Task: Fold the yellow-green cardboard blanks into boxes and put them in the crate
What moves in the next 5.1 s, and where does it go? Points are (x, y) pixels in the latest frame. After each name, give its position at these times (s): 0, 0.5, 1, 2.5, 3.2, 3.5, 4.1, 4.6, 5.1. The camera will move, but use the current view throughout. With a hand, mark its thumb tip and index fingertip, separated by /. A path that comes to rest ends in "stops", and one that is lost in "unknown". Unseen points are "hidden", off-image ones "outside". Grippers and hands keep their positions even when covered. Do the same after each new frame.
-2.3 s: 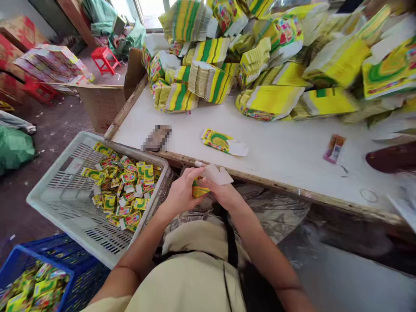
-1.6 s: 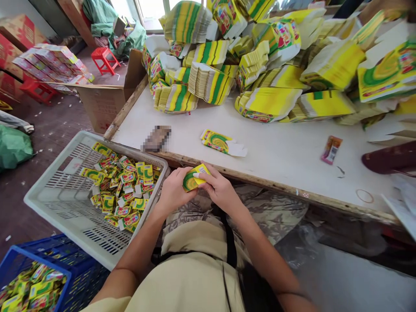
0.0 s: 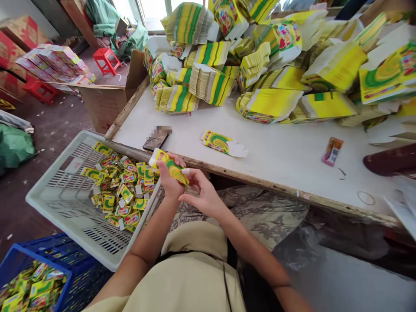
yellow-green cardboard box blank: (170, 167) (194, 169) (202, 181) (190, 178) hidden hidden hidden hidden hidden
yellow-green cardboard box blank: (221, 143) (221, 143) (221, 143) (221, 143) (216, 140) (181, 164) (178, 175) (194, 169) (206, 196)
left hand: (154, 162)/(177, 156) (165, 165)/(177, 155) (205, 192)/(200, 166) (188, 179)/(189, 173) (172, 183)/(171, 175) (192, 179)/(192, 163) (187, 187)/(185, 167) (168, 173)/(174, 152) (209, 207)/(213, 200)
right hand: (178, 196)/(184, 175) (208, 171)/(207, 175) (204, 177)/(202, 160) (191, 188)/(191, 184) (225, 149)/(225, 141) (196, 175)/(206, 163) (185, 193)/(191, 180) (215, 172)/(208, 178) (210, 188)/(208, 190)

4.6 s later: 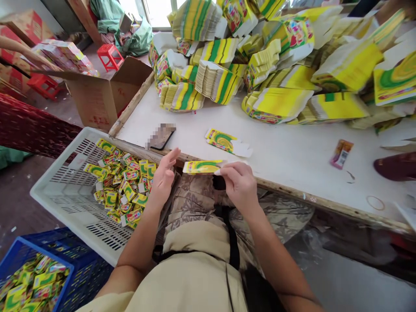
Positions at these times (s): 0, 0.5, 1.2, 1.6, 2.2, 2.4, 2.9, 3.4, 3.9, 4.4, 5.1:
yellow-green cardboard box blank: (203, 167) (211, 195) (207, 190) (209, 185) (212, 193) (209, 190) (203, 184) (204, 183) hidden hidden hidden
yellow-green cardboard box blank: (225, 142) (225, 142) (225, 142) (225, 142) (225, 142) (225, 142) (225, 142) (225, 142) (222, 139) (198, 155) (201, 174)
left hand: (175, 170)/(180, 150) (212, 206)/(217, 199) (198, 207)/(197, 197) (201, 200)/(204, 178) (206, 204)/(211, 181) (205, 202)/(207, 180) (199, 193)/(198, 178) (201, 195)/(201, 176) (147, 176)/(134, 161) (191, 175)/(193, 157) (196, 170)/(193, 166)
right hand: (221, 171)/(214, 177) (214, 188)/(213, 190) (207, 197)/(205, 187) (222, 182)/(209, 181) (215, 181)/(211, 185) (206, 189)/(206, 175) (207, 188)/(200, 180) (207, 193)/(203, 183) (227, 146)/(230, 141) (209, 166)/(217, 158) (211, 175)/(211, 177)

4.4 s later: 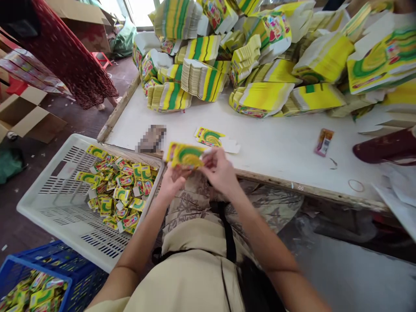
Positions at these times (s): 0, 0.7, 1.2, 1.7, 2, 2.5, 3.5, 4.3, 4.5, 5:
yellow-green cardboard box blank: (187, 156) (191, 174) (193, 179) (198, 180) (197, 177) (195, 179) hidden hidden hidden hidden
yellow-green cardboard box blank: (213, 138) (213, 138) (213, 138) (213, 138) (213, 138) (213, 138) (208, 139) (182, 173) (193, 165) (192, 179)
left hand: (181, 176)/(183, 158) (186, 171)/(184, 167) (198, 193)/(193, 168) (196, 193)/(196, 174) (190, 187)/(188, 169) (192, 188)/(192, 171) (190, 193)/(186, 174) (180, 171)/(180, 168) (162, 169)/(166, 156) (197, 189)/(190, 165)
right hand: (199, 166)/(206, 157) (201, 174)/(202, 176) (199, 183)/(200, 170) (194, 187)/(193, 166) (203, 180)/(195, 168) (199, 188)/(195, 181) (215, 147)/(220, 140) (195, 178)/(196, 178) (207, 169)/(203, 170) (200, 174)/(198, 160)

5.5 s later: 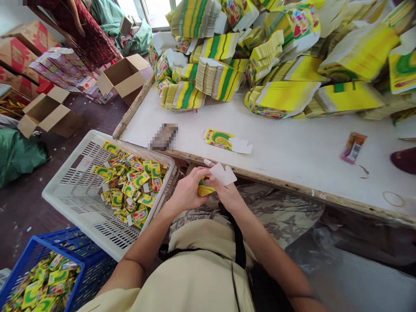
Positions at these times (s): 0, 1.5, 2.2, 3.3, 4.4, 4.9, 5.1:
yellow-green cardboard box blank: (223, 140) (220, 139) (218, 140) (217, 138) (178, 173) (198, 166) (201, 166)
left hand: (206, 193)/(210, 174) (151, 176)/(142, 166) (188, 189)/(190, 176) (201, 196)/(202, 180) (150, 170)/(180, 161) (188, 163)/(193, 170) (197, 167)/(205, 170)
right hand: (209, 178)/(204, 162) (228, 148)/(230, 139) (228, 147)/(229, 140) (226, 146)/(228, 141) (189, 192)/(191, 184) (209, 173)/(213, 180) (215, 171)/(218, 179)

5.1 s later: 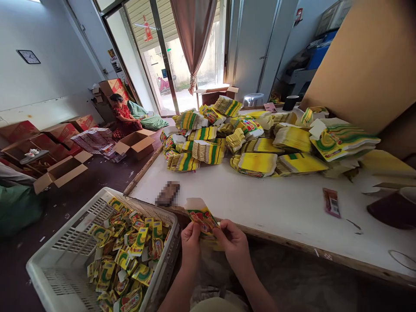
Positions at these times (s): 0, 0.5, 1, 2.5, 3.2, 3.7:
yellow-green cardboard box blank: (203, 220) (214, 239) (219, 246) (203, 235) hidden hidden
bundle of flat yellow box blanks: (255, 163) (255, 163) (255, 163) (255, 163) (253, 160) (242, 188)
left hand: (200, 222)/(208, 226) (223, 268)/(217, 225) (223, 260)/(220, 231) (202, 247)/(200, 220) (192, 247)/(196, 230) (196, 256)/(201, 239)
right hand: (214, 226)/(219, 235) (221, 244)/(213, 248) (217, 231)/(209, 221) (202, 250)/(201, 219) (252, 173)/(254, 150) (247, 201)/(241, 175)

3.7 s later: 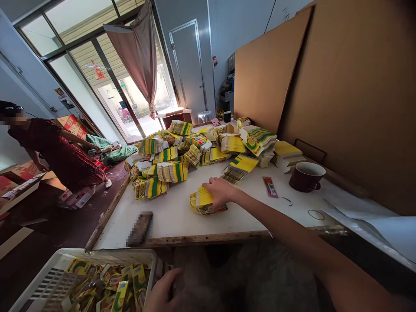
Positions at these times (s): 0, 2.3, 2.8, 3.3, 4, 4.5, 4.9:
right hand: (213, 212)/(204, 188) (205, 212)/(202, 186) (205, 211)/(203, 185) stops

